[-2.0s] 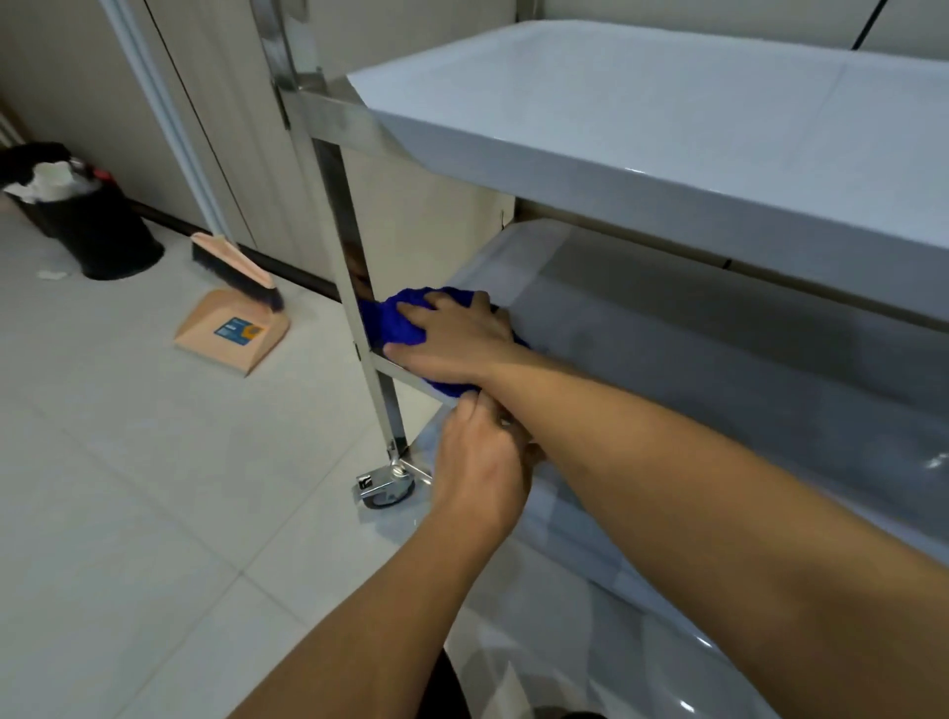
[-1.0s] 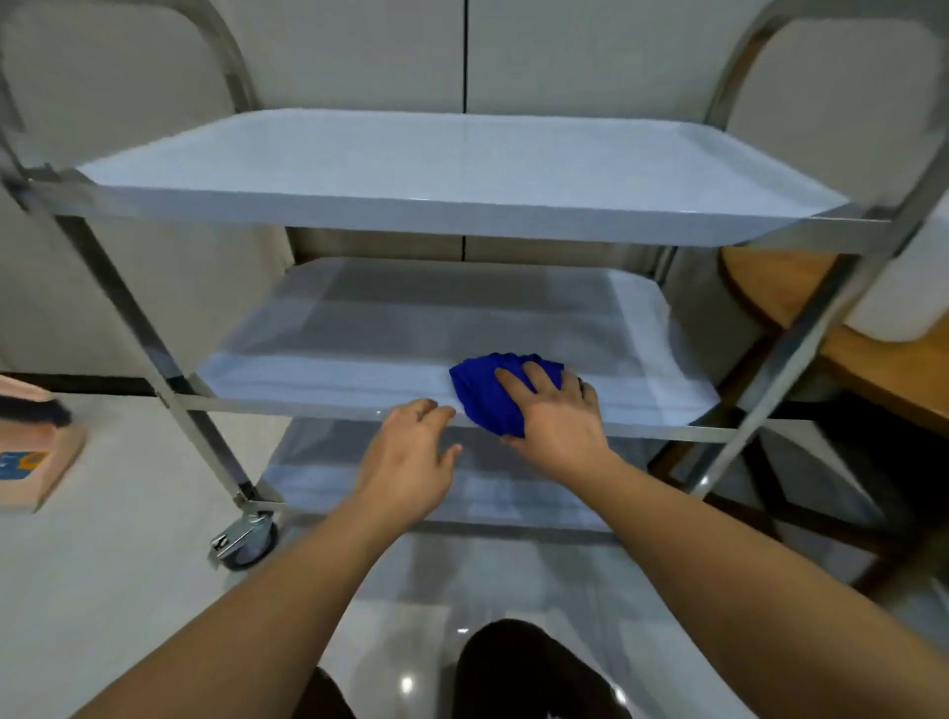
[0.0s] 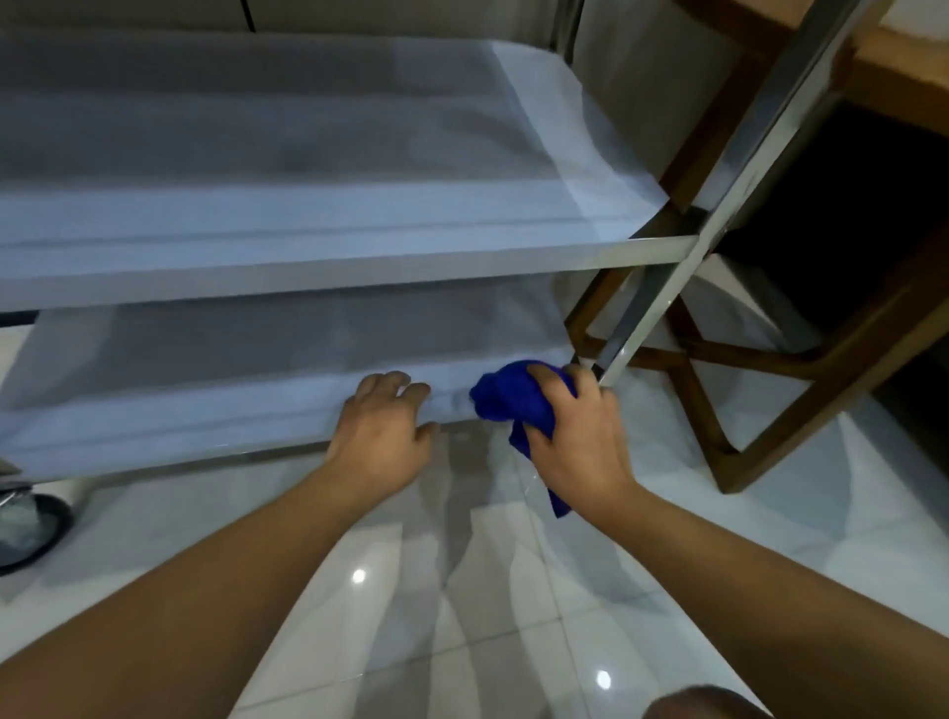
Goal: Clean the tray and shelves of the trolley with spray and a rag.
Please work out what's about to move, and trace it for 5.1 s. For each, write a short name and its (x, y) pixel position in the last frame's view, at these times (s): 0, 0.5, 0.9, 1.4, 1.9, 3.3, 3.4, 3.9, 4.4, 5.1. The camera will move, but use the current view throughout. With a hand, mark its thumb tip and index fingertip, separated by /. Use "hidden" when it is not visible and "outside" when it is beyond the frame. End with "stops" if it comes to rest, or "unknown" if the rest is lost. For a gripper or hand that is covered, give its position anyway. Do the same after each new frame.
blue rag: (522, 403) (518, 349) (494, 280) (471, 228) (476, 263) (372, 285) (374, 264) (370, 257) (375, 380) (290, 380)
left hand: (423, 427)/(415, 399) (464, 365)/(449, 337) (467, 357)/(443, 340) (463, 355)/(442, 338) (467, 354)/(445, 334) (328, 353)/(318, 348) (330, 355)/(318, 349) (330, 348)/(321, 342) (306, 333)/(303, 323) (179, 350)/(191, 374)
right hand: (530, 420)/(533, 361) (485, 363)/(504, 322) (460, 285)/(477, 251) (443, 207)/(475, 195) (449, 271)/(462, 251) (347, 280)/(353, 249) (350, 253)/(361, 229) (346, 253)/(357, 231) (332, 418)/(329, 378) (234, 388)/(225, 351)

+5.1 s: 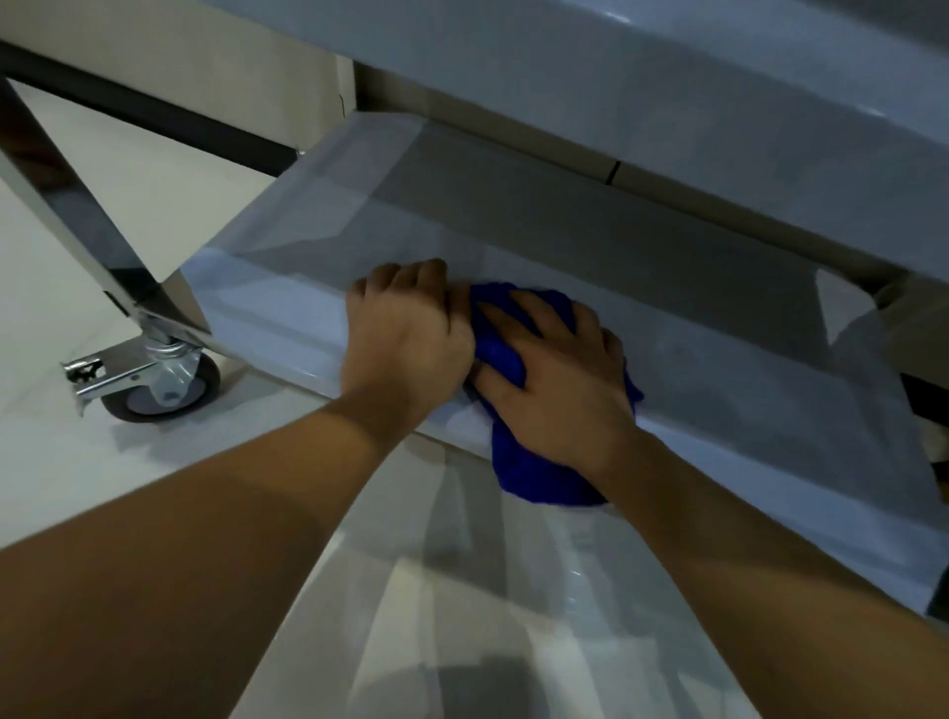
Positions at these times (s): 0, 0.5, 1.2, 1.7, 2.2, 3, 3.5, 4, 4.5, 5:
blue rag: (541, 385) (528, 197) (510, 374) (481, 387) (362, 306) (392, 143) (335, 286) (345, 289) (368, 155) (396, 164)
left hand: (443, 280)/(434, 315) (463, 290)/(456, 319) (427, 259)/(436, 263) (277, 244)/(287, 265) (265, 227)/(284, 236) (268, 233)/(281, 245) (258, 220)/(245, 190) (283, 236)/(268, 198) (308, 266)/(307, 257) (314, 275)/(309, 250)
right hand: (475, 362)/(480, 306) (504, 165)/(529, 147) (430, 384)/(443, 311) (421, 425)/(458, 353) (291, 282)/(308, 228) (343, 121)/(386, 103) (269, 281)/(266, 226) (291, 269)/(284, 221) (339, 130)/(379, 100) (366, 157)/(386, 122)

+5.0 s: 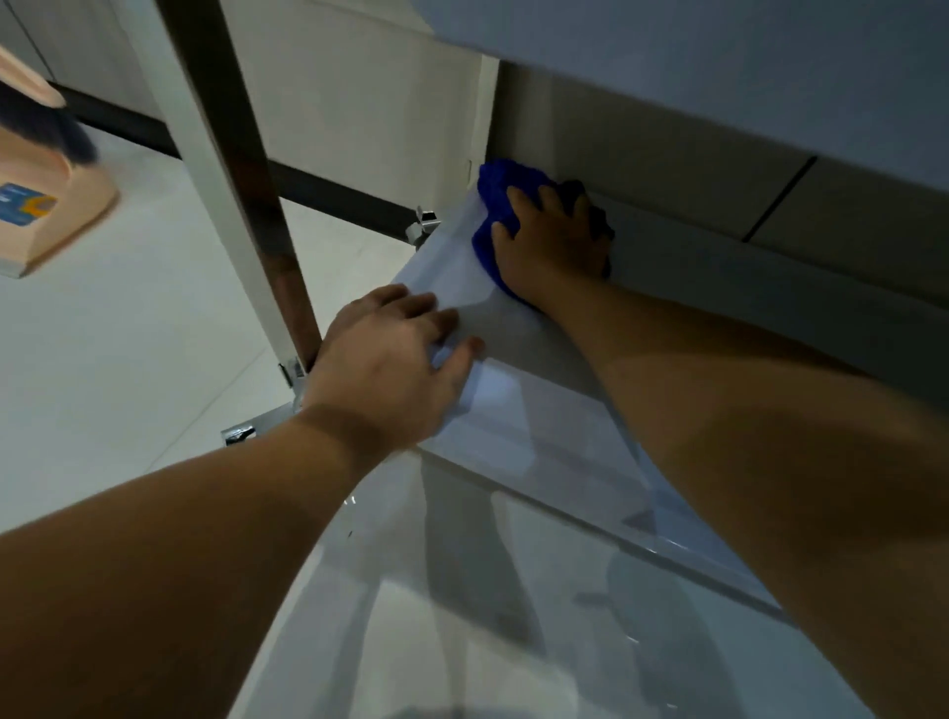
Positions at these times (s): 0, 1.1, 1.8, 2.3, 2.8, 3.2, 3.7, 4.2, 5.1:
blue rag: (526, 225) outside (829, 421) (571, 333) (376, 366) (470, 384) (880, 558) outside hidden
left hand: (474, 345)/(452, 315) outside/(875, 533) (864, 552)/(775, 488) (349, 406)/(240, 361) (315, 453)/(293, 339) (448, 460)/(451, 378) outside/(915, 551) outside unknown
right hand: (501, 220)/(517, 185) outside (825, 431)/(820, 375) (536, 337)/(546, 292) (302, 381)/(377, 303) (463, 477)/(477, 367) (881, 681)/(924, 546) outside unknown

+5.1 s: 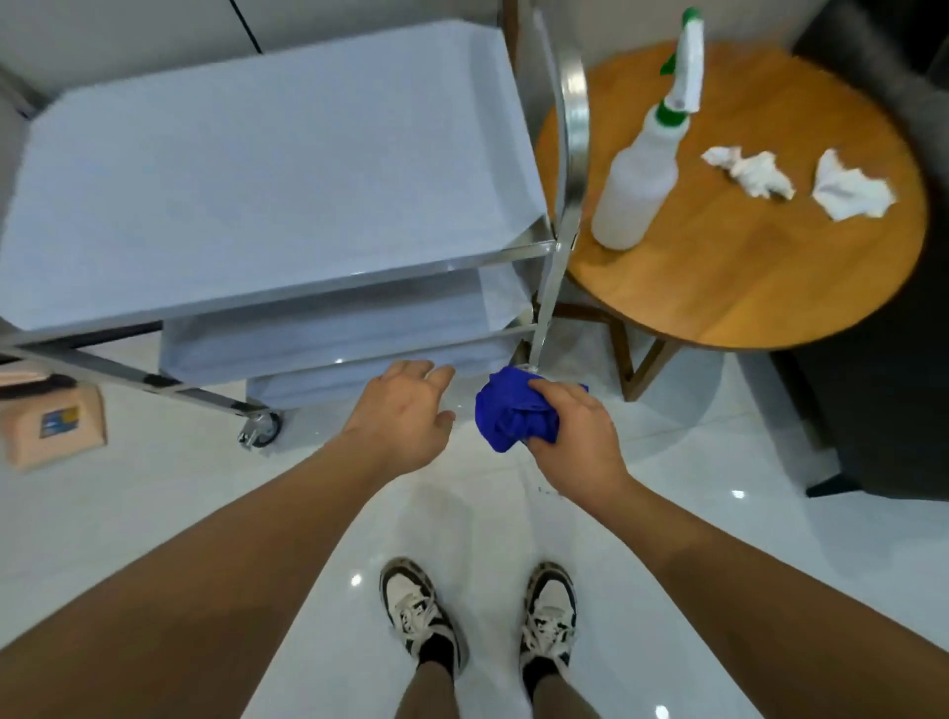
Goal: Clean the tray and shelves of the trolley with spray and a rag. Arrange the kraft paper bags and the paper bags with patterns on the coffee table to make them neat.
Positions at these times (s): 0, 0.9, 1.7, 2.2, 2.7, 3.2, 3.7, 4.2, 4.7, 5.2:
blue rag: (516, 409) (785, 269) (745, 230) (784, 251) (784, 251) hidden hidden hidden hidden hidden
left hand: (450, 404)/(447, 359) (752, 80)/(740, 24) (788, 56)/(776, 26) outside outside unknown
right hand: (529, 437)/(531, 383) (851, 263)/(883, 188) (789, 197)/(808, 141) outside unknown

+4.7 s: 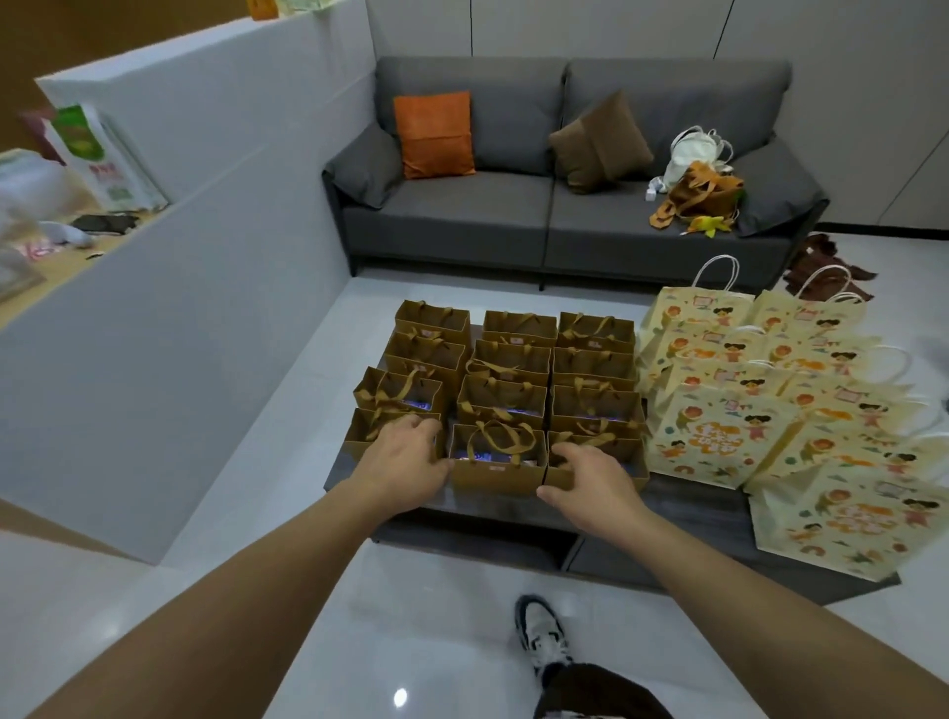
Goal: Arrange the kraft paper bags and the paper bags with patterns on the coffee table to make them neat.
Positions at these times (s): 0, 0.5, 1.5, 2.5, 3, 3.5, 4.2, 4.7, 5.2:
kraft paper bag with water bottle: (595, 368) (595, 368) (592, 375) (602, 325) (494, 294) (385, 329) (357, 320) (340, 338) (338, 348)
left hand: (454, 457)/(443, 419) (530, 368)/(523, 351) (554, 368)/(550, 360) (596, 304)/(587, 279) (506, 198)/(507, 201) (394, 242)/(393, 243) (340, 249)/(347, 258) (320, 269)/(328, 276) (320, 275)/(328, 280)
right hand: (537, 485)/(552, 437) (584, 406)/(591, 394) (604, 388)/(583, 363) (598, 282)/(596, 276) (514, 216)/(512, 202) (490, 256)/(493, 244) (443, 311)/(445, 302) (434, 342)/(431, 321) (426, 325)/(428, 324)

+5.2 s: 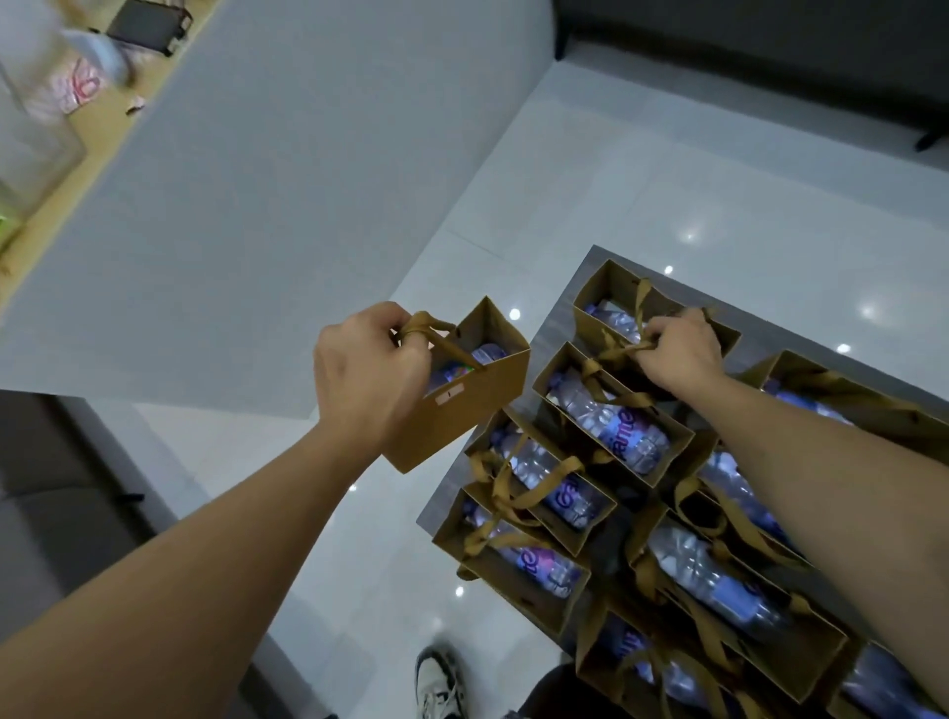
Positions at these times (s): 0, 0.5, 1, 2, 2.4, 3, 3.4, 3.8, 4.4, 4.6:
kraft paper bag with water bottle: (452, 385) (449, 356) (522, 307) (660, 335) (648, 350) (645, 321) stops
kraft paper bag with water bottle: (645, 323) (658, 327) (825, 485) outside (910, 586) (860, 590) (700, 497) (662, 500) (626, 496) (612, 505)
kraft paper bag with water bottle: (741, 497) (741, 497) (741, 497) (741, 497) (741, 497) (741, 497) (741, 497) (779, 520) (787, 515) (793, 534)
left hand: (407, 318)/(423, 335) (360, 279)/(385, 297) (488, 192)/(507, 208) (706, 277)/(717, 286) (684, 308)/(684, 312) outside (857, 389)/(839, 434) (647, 388)/(650, 428) (645, 395)/(608, 446) (649, 400)/(603, 451)
right hand: (632, 347)/(638, 339) (720, 216)/(700, 256) outside outside outside outside outside (747, 579)/(793, 504) (729, 518)/(741, 528) (784, 512)/(788, 536)

